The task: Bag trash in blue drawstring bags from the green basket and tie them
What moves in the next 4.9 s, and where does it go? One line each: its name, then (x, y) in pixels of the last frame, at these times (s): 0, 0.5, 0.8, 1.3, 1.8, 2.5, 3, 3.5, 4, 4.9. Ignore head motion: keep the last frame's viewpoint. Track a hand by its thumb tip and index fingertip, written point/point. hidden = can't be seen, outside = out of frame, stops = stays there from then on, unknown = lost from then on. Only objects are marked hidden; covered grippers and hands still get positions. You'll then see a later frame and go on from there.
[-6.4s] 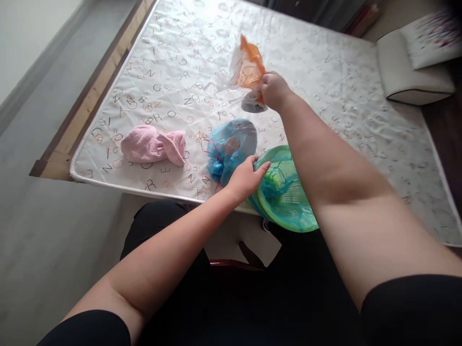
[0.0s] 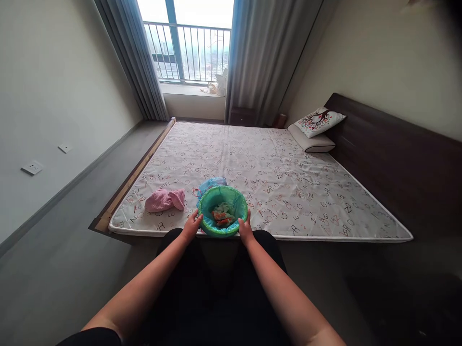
right hand: (239, 218)/(249, 211) (240, 217)/(244, 208) (242, 217)/(243, 210) (242, 211)/(242, 208) (251, 214)/(242, 214) (240, 223)/(234, 222) (239, 222)/(242, 223) (240, 221)/(241, 225) (251, 209)/(243, 211) unknown

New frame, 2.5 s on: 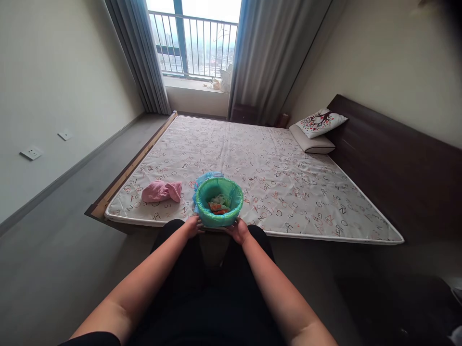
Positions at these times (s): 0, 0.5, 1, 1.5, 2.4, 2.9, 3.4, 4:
left hand: (205, 214)/(204, 215) (193, 207)/(190, 211) (196, 202)/(196, 198) (196, 198)/(192, 194) (205, 204)/(202, 193) unknown
right hand: (234, 216)/(228, 215) (233, 214)/(236, 216) (234, 214)/(235, 218) (245, 203)/(237, 204) unknown

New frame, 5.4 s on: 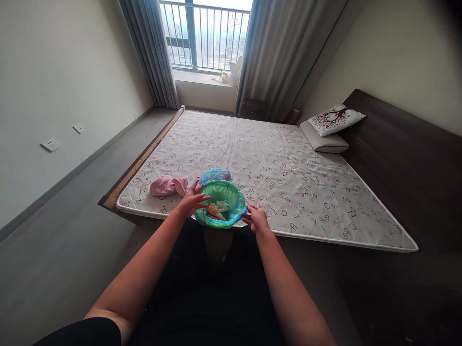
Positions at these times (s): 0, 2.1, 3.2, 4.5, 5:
green plastic basket: (220, 204) (233, 212) (230, 202) stops
blue drawstring bag: (222, 205) (229, 198) (232, 198) (230, 201) (230, 204)
left hand: (208, 194)/(201, 179) (219, 172)/(217, 172) unknown

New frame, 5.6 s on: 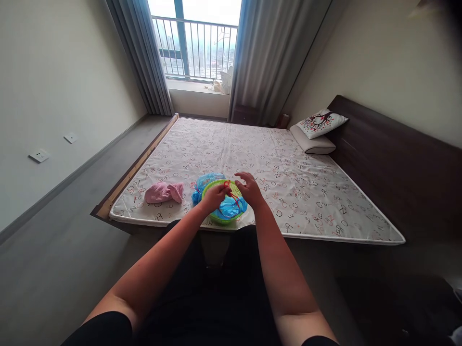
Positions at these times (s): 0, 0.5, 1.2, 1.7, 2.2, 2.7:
left hand: (232, 188)/(230, 193) (230, 188)/(226, 192) (228, 187)/(223, 191) (225, 191)/(225, 194) (210, 188)/(207, 192) (201, 190)/(198, 193)
right hand: (234, 182)/(232, 176) (236, 183)/(240, 183) (223, 195)/(225, 191) (225, 193)/(225, 190) (251, 183)/(253, 189) (254, 193)/(256, 195)

